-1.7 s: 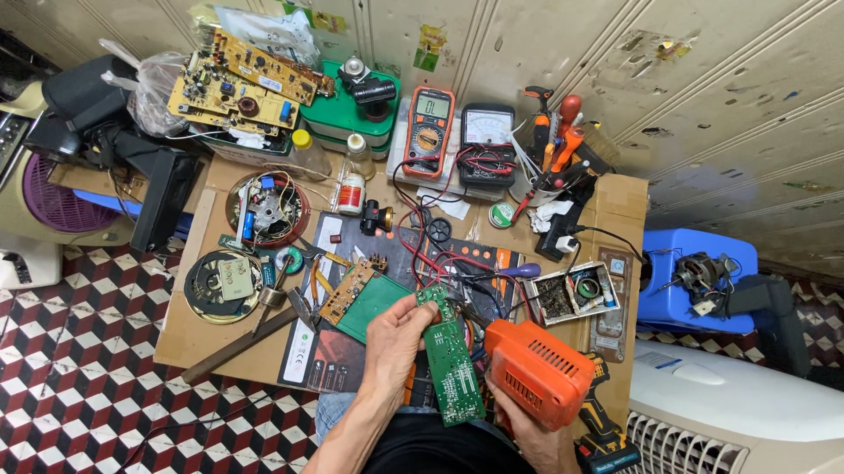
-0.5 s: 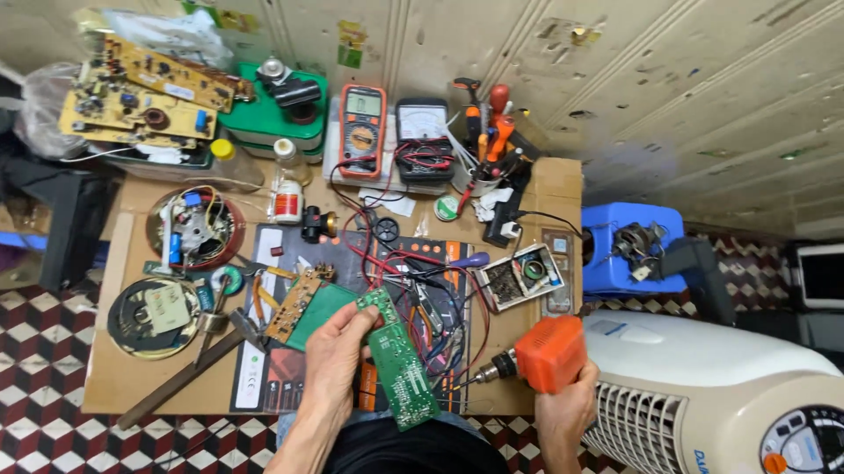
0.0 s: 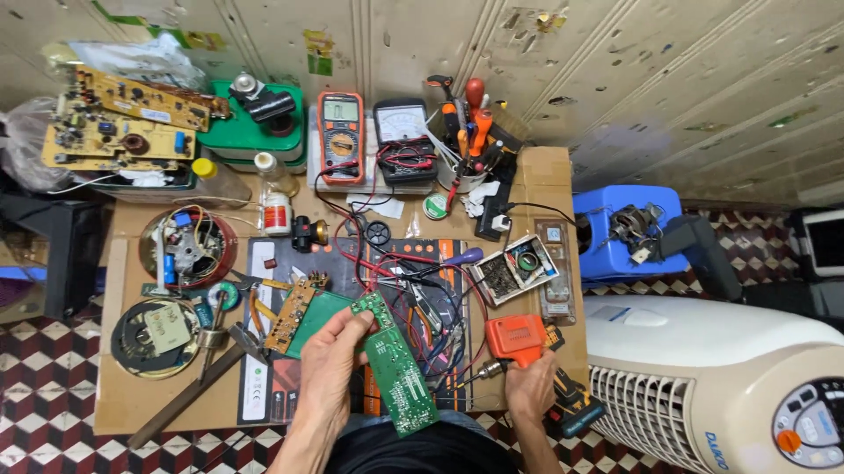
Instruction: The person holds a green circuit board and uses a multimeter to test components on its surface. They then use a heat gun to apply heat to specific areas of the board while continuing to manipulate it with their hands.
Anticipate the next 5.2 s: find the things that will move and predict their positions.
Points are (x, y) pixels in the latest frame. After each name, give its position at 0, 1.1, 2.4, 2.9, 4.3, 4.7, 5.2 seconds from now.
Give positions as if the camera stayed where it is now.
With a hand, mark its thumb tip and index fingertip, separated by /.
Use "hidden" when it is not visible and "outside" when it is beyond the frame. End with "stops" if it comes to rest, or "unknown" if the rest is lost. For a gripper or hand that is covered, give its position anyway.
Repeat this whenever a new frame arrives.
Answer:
green circuit board: (394, 366) (415, 365) (388, 351) (399, 357) (356, 343) (359, 342) (365, 341)
left hand: (367, 316)/(375, 309) (377, 313)/(391, 308) (350, 326)/(375, 287) (355, 316)/(368, 292) (341, 323)/(334, 304) (345, 325)/(333, 307) (351, 326)/(338, 304)
right hand: (515, 369)/(542, 354) (435, 341)/(389, 349) (373, 388)/(404, 333) (399, 360)/(391, 337) (352, 362)/(375, 321) (509, 348)/(516, 338) (527, 358)/(556, 338)

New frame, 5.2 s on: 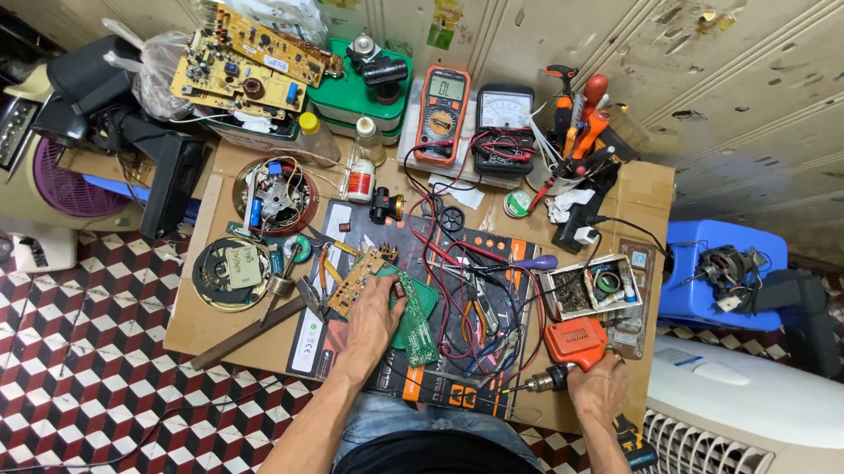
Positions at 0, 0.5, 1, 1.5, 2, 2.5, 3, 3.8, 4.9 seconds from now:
green circuit board: (415, 320) (422, 325) (423, 326) (408, 324) (400, 320) (400, 318) (398, 318) (402, 310) (402, 310)
orange soldering gun: (578, 344) (615, 370) (632, 339) (478, 317) (464, 309) (464, 307) (463, 306) (483, 311) (482, 298)
small dark red capacitor: hidden hidden hidden hidden hidden hidden hidden (408, 308) (423, 323)
left hand: (404, 302)/(395, 278) (403, 302)/(394, 281) (402, 305)/(394, 288) (401, 310)/(392, 292) (401, 314)/(393, 297) (401, 313)/(394, 296) (401, 314)/(394, 296) (414, 320)/(402, 306) (428, 330)/(426, 321)
right hand: (573, 372)/(608, 359) (605, 407)/(640, 392) (589, 346)/(585, 353) (457, 340)/(459, 349) (446, 335)/(448, 341) (446, 334)/(449, 343) (445, 333)/(449, 343) (458, 332)/(454, 340) (447, 327)/(450, 322)

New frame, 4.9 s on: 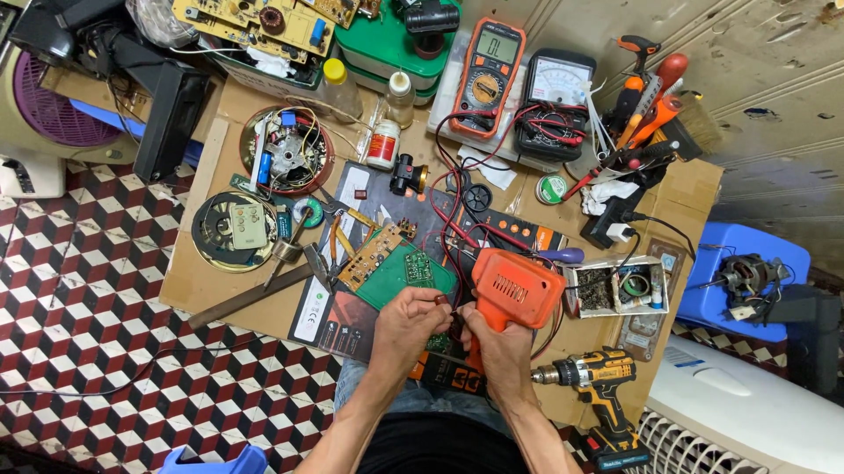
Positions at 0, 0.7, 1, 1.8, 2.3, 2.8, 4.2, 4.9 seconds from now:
orange soldering gun: (516, 290) (512, 306) (501, 305) (493, 300) (494, 298) (495, 297) (495, 298) (485, 304)
small dark red capacitor: (439, 299) (408, 265) (413, 266) stops
left hand: (445, 307)/(442, 296) (413, 274)/(411, 268) (417, 272)/(413, 265) stops
right hand: (467, 309)/(470, 302) (475, 321)/(478, 328) (468, 325)/(471, 325) (461, 320)/(462, 318) (462, 318)/(463, 319) (462, 317)/(463, 319) (463, 317)/(464, 322) (462, 323)/(470, 312)

